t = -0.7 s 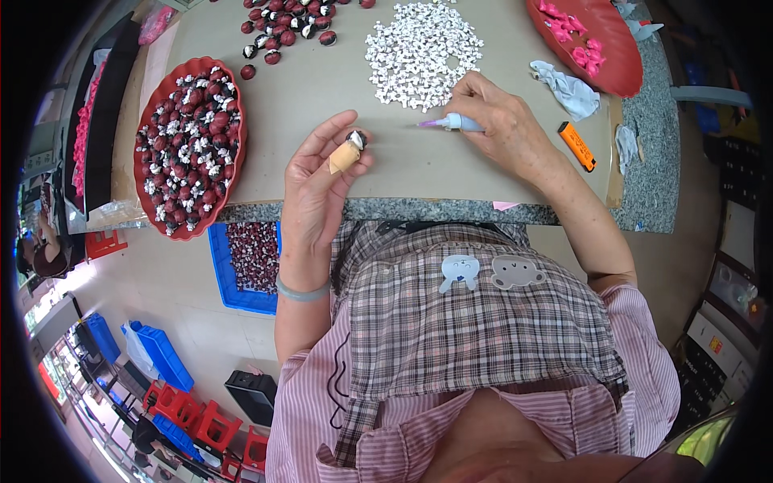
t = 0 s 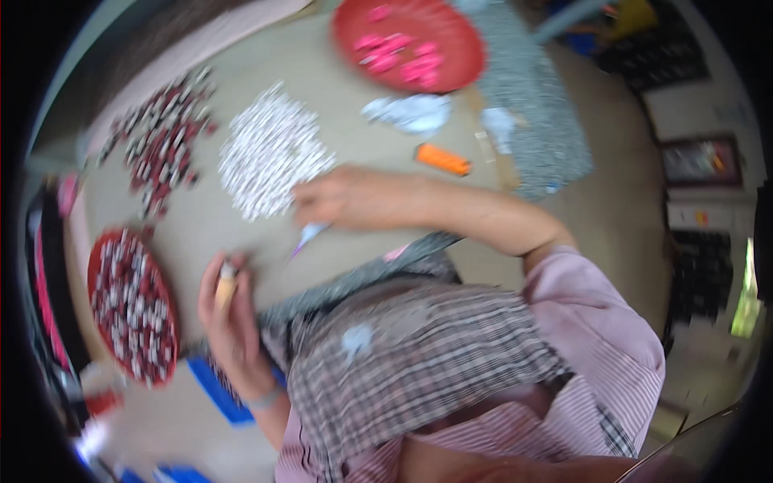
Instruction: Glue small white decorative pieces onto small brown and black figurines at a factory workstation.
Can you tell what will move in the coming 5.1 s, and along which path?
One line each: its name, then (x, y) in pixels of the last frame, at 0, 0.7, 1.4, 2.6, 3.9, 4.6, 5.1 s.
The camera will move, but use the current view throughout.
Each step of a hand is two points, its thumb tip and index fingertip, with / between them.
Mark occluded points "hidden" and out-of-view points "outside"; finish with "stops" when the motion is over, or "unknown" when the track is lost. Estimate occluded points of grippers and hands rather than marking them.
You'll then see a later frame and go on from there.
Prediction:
glue bottle with purple nozzle: (314, 229) (340, 213) (331, 232) (343, 178) (334, 203) (336, 175) (319, 188)
brown and black figurine: (228, 268) (289, 255) (295, 254) (250, 267) (263, 257) (219, 279) (212, 287)
brown and black figurine: hidden hidden hidden (254, 230) (287, 237) (235, 252) (226, 257)
small white decorative piece: hidden (301, 238) (297, 250) (249, 271) (259, 260) (217, 280) (210, 287)
left hand: (224, 285)/(219, 258) (289, 267)/(285, 239) (290, 263)/(288, 242) (241, 243)/(249, 216) (282, 243)/(283, 220) (229, 267)/(229, 235) (220, 273)/(220, 243)
right hand: (324, 220)/(315, 217) (310, 239)/(308, 231) (308, 256)/(307, 244) (334, 193)/(324, 163) (334, 205)/(318, 161) (332, 189)/(322, 168) (319, 191)/(307, 185)

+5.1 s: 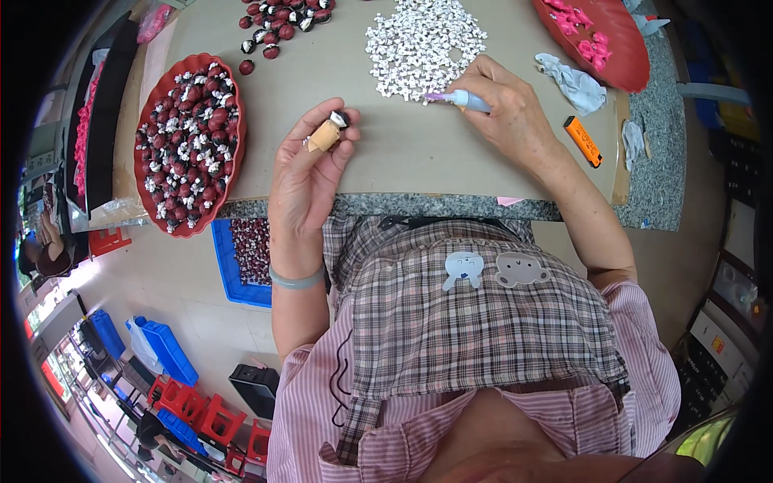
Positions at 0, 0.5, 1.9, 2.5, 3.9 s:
glue bottle with purple nozzle: (469, 100) (461, 115) (475, 140) (495, 114) (521, 108)
brown and black figurine: (339, 118) (313, 122) (422, 142) hidden hidden
brown and black figurine: (271, 52) (271, 52) (271, 52) (271, 52) (413, 123)
left hand: (326, 131)/(338, 102) (298, 138)/(310, 104) (411, 155)/(427, 124) (208, 116)/(200, 93) (410, 132)/(412, 105)
right hand: (466, 103)/(459, 91) (451, 117)/(449, 110) (437, 147)/(444, 141) (457, 125)/(448, 105) (515, 115)/(521, 64)

